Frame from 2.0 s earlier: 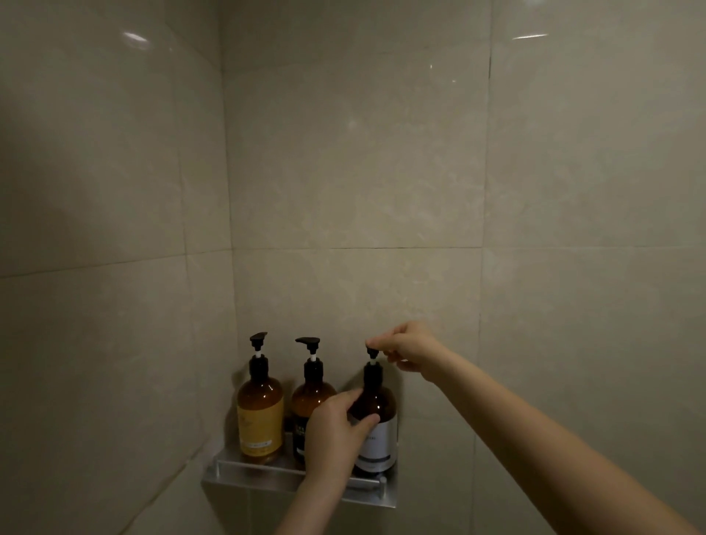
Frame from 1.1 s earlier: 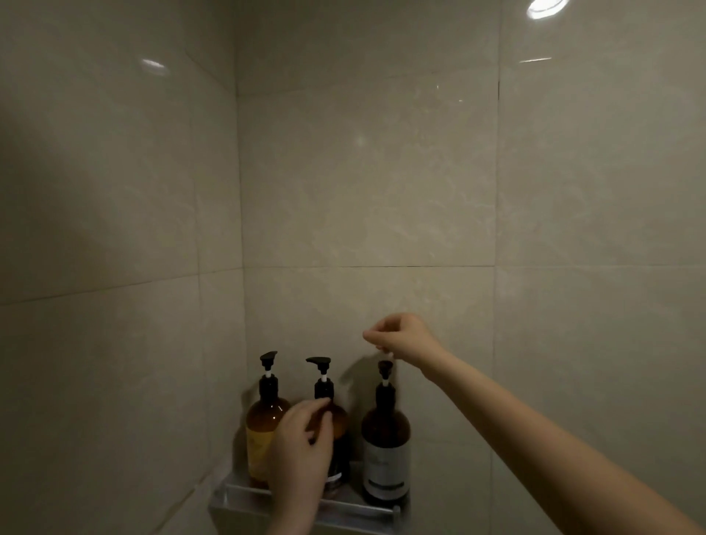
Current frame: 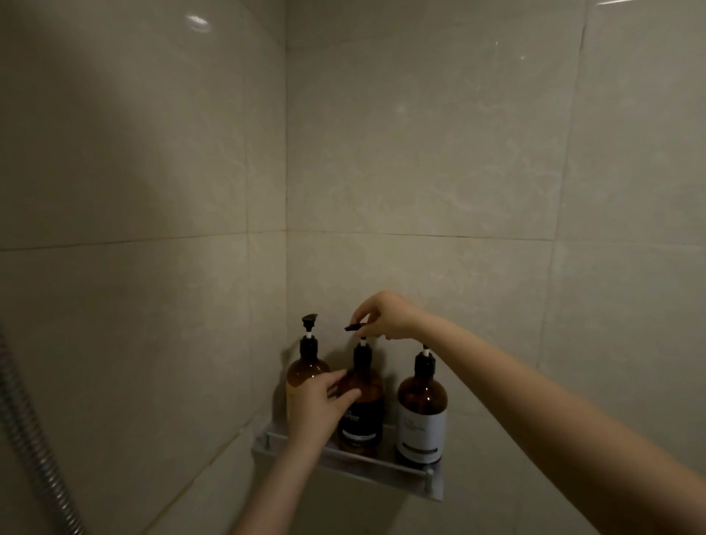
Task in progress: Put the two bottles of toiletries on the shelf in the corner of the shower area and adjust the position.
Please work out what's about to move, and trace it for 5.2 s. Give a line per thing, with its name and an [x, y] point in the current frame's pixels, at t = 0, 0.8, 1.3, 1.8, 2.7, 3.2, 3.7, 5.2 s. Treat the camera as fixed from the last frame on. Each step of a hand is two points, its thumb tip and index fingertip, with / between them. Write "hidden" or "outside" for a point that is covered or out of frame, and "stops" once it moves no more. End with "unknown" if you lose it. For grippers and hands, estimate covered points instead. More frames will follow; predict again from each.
left hand: [357, 391]/[345, 366] [355, 395]/[345, 367] [355, 396]/[345, 368] [324, 371]/[319, 354] [314, 382]/[300, 361] [313, 384]/[298, 358] stops
right hand: [357, 328]/[351, 322] [362, 320]/[360, 321] [354, 326]/[359, 324] [334, 297]/[344, 303] [300, 320]/[310, 318] [300, 321]/[299, 309] [311, 322]/[298, 319] [334, 270]/[333, 263]

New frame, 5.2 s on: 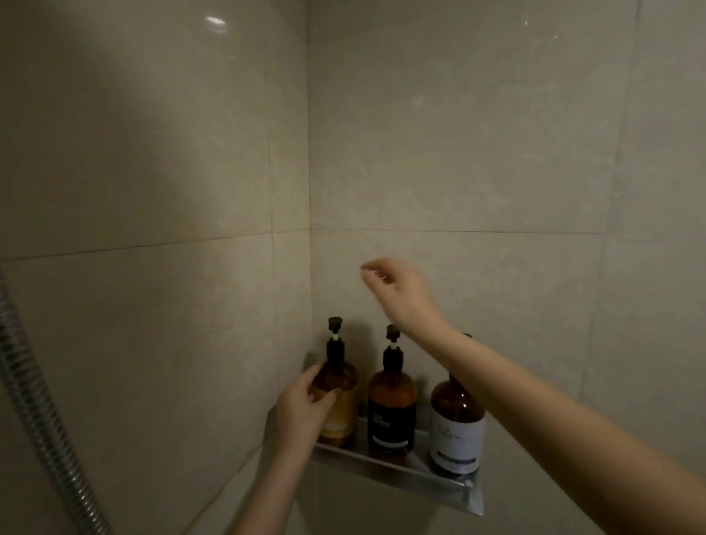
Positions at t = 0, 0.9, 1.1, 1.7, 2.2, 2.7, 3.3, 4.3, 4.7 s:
amber pump bottle with yellow label: [336, 395] [348, 399] [349, 399] [347, 398] [347, 398] [356, 399] stops
left hand: [339, 391]/[324, 362] [351, 387]/[334, 362] [346, 378]/[336, 362] [347, 380]/[332, 357] [344, 380]/[334, 358] [434, 415]/[426, 385] [448, 419]/[440, 385] [401, 404]/[383, 375] [352, 381]/[324, 357]
right hand: [363, 270]/[360, 263] [441, 439]/[458, 399] [442, 441]/[456, 396] [443, 429]/[453, 388] [448, 429]/[448, 387] [456, 327]/[446, 315] [437, 333]/[432, 328] [382, 331]/[383, 323] [351, 313]/[351, 307]

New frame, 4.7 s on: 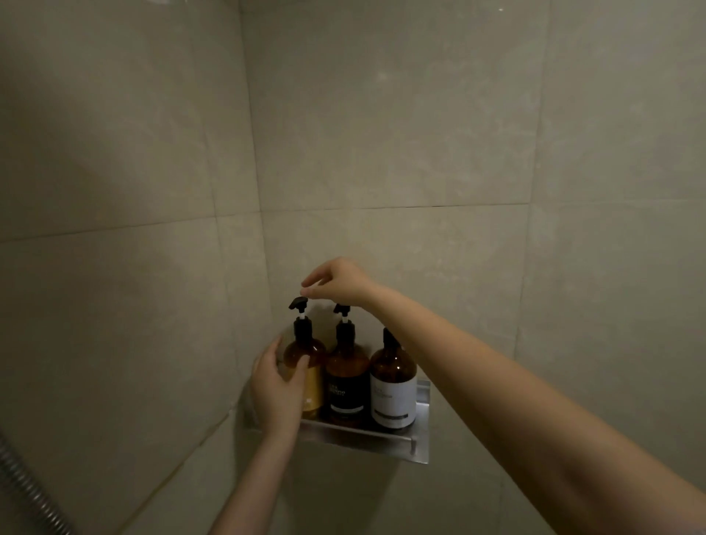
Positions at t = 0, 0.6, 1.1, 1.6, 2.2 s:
left hand: [306, 355]/[279, 335] [303, 365]/[288, 342] [306, 361]/[288, 342] [303, 368]/[287, 339] [302, 372]/[287, 342]
right hand: [301, 291]/[303, 286] [285, 300]/[293, 300] [307, 255]/[311, 254] [396, 413]/[403, 374] [396, 410]/[406, 369]

